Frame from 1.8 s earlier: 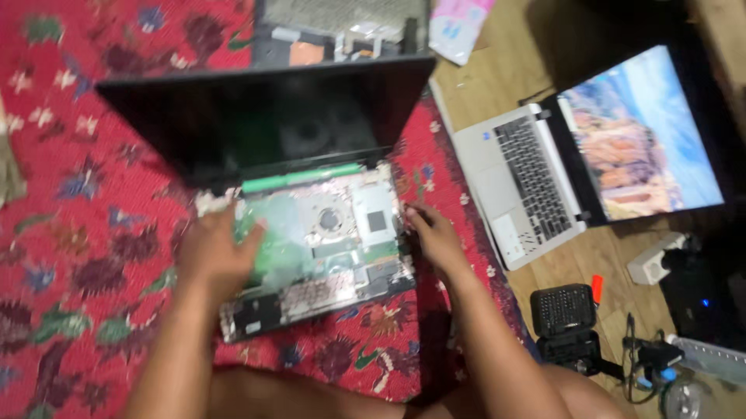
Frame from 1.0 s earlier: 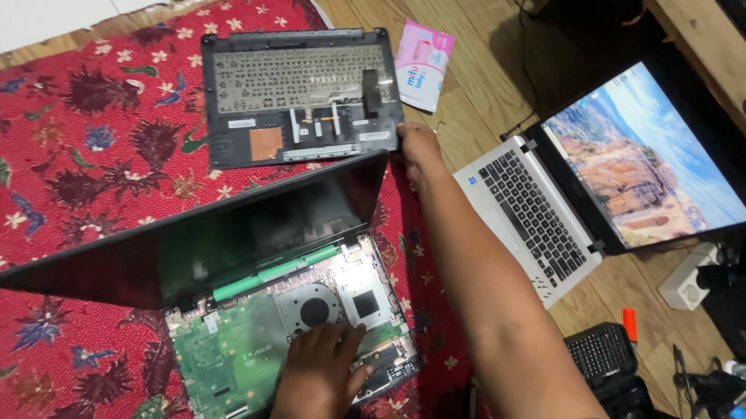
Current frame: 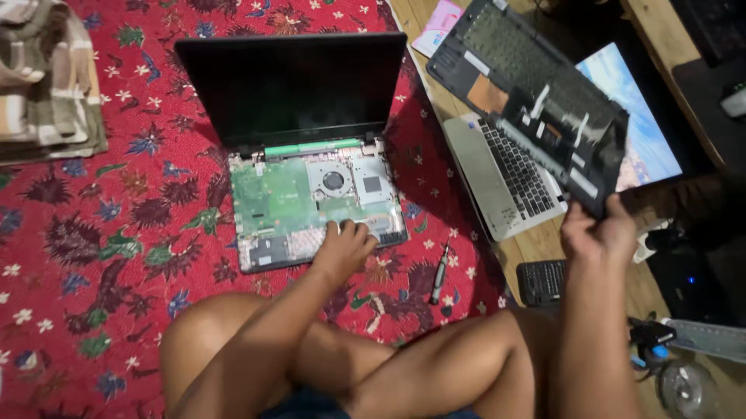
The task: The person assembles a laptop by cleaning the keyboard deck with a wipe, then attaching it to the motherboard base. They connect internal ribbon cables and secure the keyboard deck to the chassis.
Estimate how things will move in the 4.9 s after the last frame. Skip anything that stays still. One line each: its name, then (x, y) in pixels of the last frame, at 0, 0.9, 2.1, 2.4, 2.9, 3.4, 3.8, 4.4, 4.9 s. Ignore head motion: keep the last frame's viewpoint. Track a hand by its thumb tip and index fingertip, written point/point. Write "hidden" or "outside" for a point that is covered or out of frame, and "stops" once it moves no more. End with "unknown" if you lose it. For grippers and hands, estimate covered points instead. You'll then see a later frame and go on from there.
open ASUS laptop with exposed motherboard: (309, 157) (346, 227) (352, 284) stops
blue laptop keyboard deck: (530, 99) (553, 139) (474, 131) (487, 113) (454, 97) (420, 151) (363, 238) (340, 268) (338, 275)
white ribbon cable with blue tip: hidden hidden hidden hidden hidden hidden (292, 264) (297, 302) (293, 320)
left hand: (357, 259)/(368, 237) (375, 301)/(386, 288) (394, 196)/(375, 154) (414, 81)/outside (344, 105)/(324, 85) (332, 190)/(327, 175) (259, 253)/(265, 253) (279, 299)/(260, 308) (294, 318)/(279, 318)
right hand: (610, 194)/(595, 184) (609, 230)/(598, 221) (587, 199)/(586, 194) (640, 154)/(641, 152) (656, 144)/(672, 63) (524, 216)/(527, 211) (471, 251)/(475, 249) (447, 276)/(445, 273) (446, 284)/(445, 272)

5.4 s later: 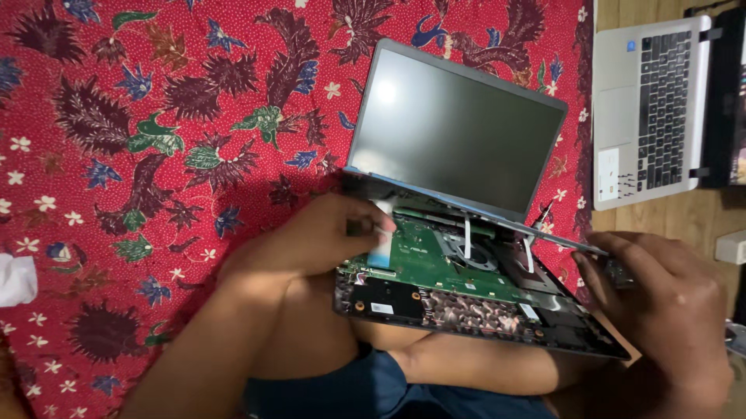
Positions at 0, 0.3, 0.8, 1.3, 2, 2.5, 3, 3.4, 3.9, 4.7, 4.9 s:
blue laptop keyboard deck: (466, 212) (464, 204) (463, 203) (464, 200) (460, 220) (446, 222) (451, 206) (446, 201) (446, 206) (462, 205) (460, 204)
white ribbon cable with blue tip: (382, 237) (388, 237) (395, 237) (401, 230) (403, 258) (402, 246) (402, 236) (401, 222) (401, 224) stops
left hand: (382, 244)/(392, 234) (389, 253)/(400, 242) (379, 248)/(402, 245) (386, 258)/(406, 251) (399, 255)/(413, 246) (404, 253)/(411, 237) (387, 259)/(400, 249) (388, 244)/(403, 233) (389, 247)/(404, 236) (380, 262)/(392, 255) (379, 261)/(389, 255)
right hand: (587, 256)/(599, 235) (578, 258)/(597, 216) (554, 262)/(576, 208) (562, 255)/(587, 203) (518, 308)/(538, 286) (488, 311)/(475, 277) (546, 221)/(525, 195) (549, 215)/(530, 181) (534, 222)/(523, 194) (533, 231)/(540, 180) (531, 226)/(538, 176)

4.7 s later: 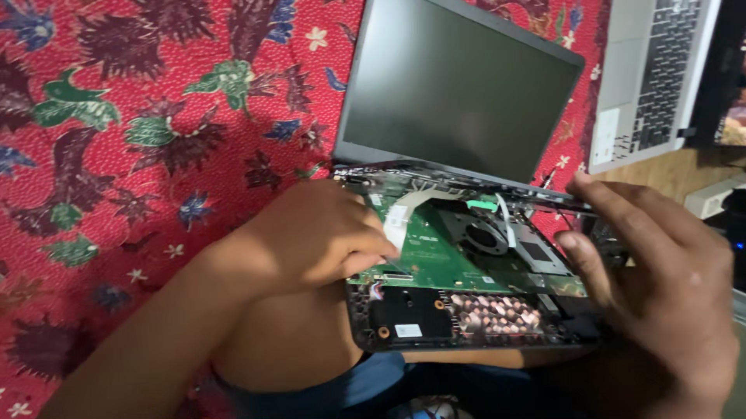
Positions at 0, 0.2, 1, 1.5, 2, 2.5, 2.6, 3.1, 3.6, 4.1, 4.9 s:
blue laptop keyboard deck: (466, 189) (465, 187) (497, 181) (485, 195) (487, 203) (489, 104) (457, 91) (457, 91) (445, 64) (467, 73) (483, 169)
white ribbon cable with blue tip: (396, 223) (396, 223) (396, 222) (386, 223) (386, 222) (402, 155) hidden hidden hidden hidden (363, 196)
left hand: (374, 265)/(387, 255) (372, 264)/(385, 255) (373, 269)/(385, 262) (370, 273)/(375, 264) (365, 272)/(375, 260) (388, 222)/(373, 218) (386, 205)/(376, 205) (374, 137)/(367, 138) (374, 2)/outside (371, 13)/(358, 4) (374, 199)/(353, 199)
right hand: (559, 235)/(580, 178) (559, 230)/(579, 174) (444, 314)/(436, 274) (407, 291)/(399, 262) (410, 273)/(408, 265) (407, 281)/(407, 272) (408, 279)/(406, 271) (522, 133)/(516, 130) (541, 41)/(554, 19) (596, 60)/(609, 36) (652, 196)/(654, 200)

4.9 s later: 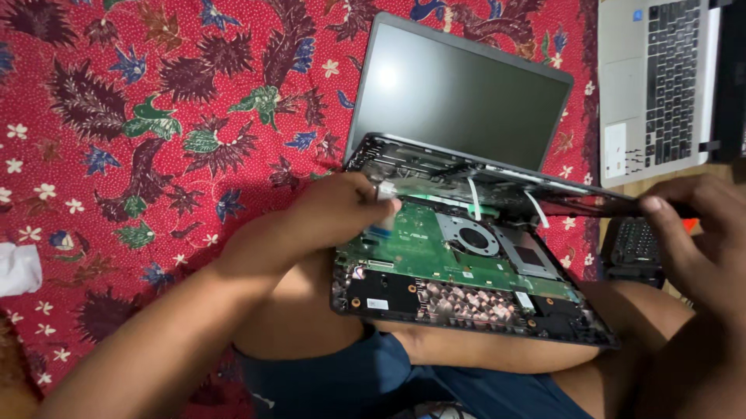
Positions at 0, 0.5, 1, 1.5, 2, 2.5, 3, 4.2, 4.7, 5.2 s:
blue laptop keyboard deck: (490, 180) (491, 188) (476, 179) (464, 200) (447, 170) (448, 197) (450, 202) (461, 213) (453, 208) (452, 207)
white ribbon cable with blue tip: (385, 207) (387, 228) (392, 230) (395, 245) (394, 237) (397, 263) (394, 264) (401, 262) stops
left hand: (394, 208)/(376, 211) (387, 239)/(378, 228) (396, 243)/(397, 233) (394, 250)/(388, 237) (396, 254)/(411, 207) (397, 262)/(390, 245) (398, 259)/(398, 242) (394, 260)/(407, 255) (395, 258)/(410, 250) (396, 265)/(404, 257)
right hand: (649, 195)/(653, 200) (657, 201)/(649, 185) (570, 222)/(584, 178) (537, 258)/(543, 188) (472, 244)/(471, 181) (464, 260)/(448, 234) (449, 262)/(448, 253) (496, 289)/(471, 280) (488, 279)/(465, 267) (477, 269)/(460, 261)

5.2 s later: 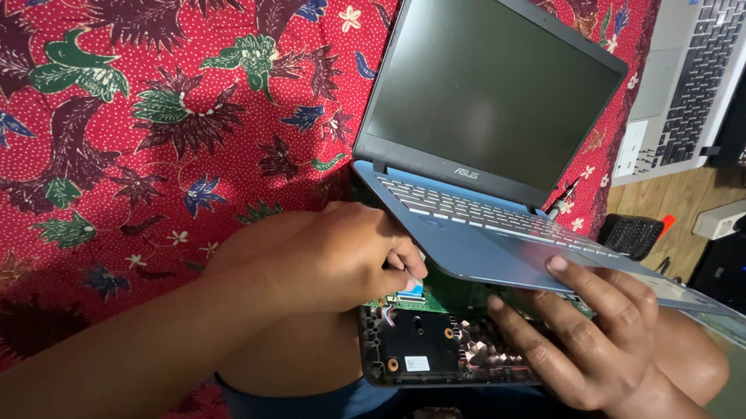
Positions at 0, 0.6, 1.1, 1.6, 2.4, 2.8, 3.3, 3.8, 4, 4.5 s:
left hand: (408, 285)/(416, 273) (408, 286)/(416, 275) (407, 290)/(417, 282) (397, 290)/(398, 290) (406, 298)/(407, 293) (399, 297)/(405, 291) (405, 287)/(404, 284) (401, 288)/(409, 290) (401, 288)/(410, 287) (397, 293)/(399, 286)
right hand: (509, 310)/(493, 302) (505, 311)/(493, 305) (503, 313)/(494, 307) (505, 319)/(491, 308) (496, 311)/(490, 308) (495, 309)/(491, 309) (495, 313)/(491, 310) (493, 307)/(493, 311) stops

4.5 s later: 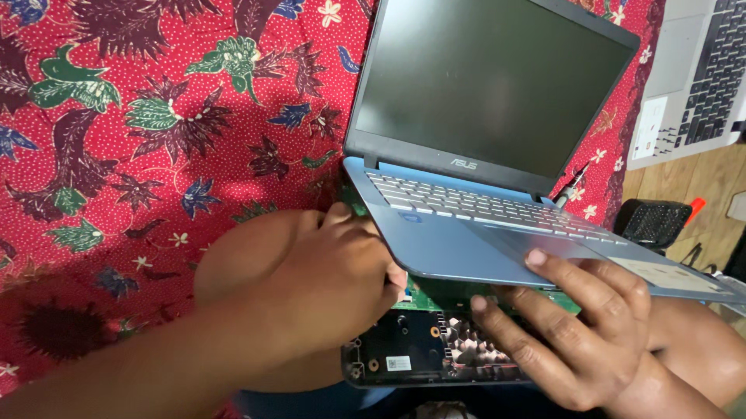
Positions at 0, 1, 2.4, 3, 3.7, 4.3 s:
blue laptop keyboard deck: (495, 235) (504, 230) (521, 218) (500, 211) (493, 203) (508, 236)
white ribbon cable with blue tip: (406, 291) (415, 268) stops
left hand: (394, 288)/(396, 282) (374, 408)/(394, 301) (505, 300)/(499, 285) (513, 289)/(506, 280) (424, 287)/(422, 269) (315, 258)/(311, 241)
right hand: (488, 296)/(483, 302) (522, 305)/(517, 299) (693, 264)/(718, 253) (705, 256)/(745, 240) (725, 253)/(745, 241) (740, 280)/(735, 269)

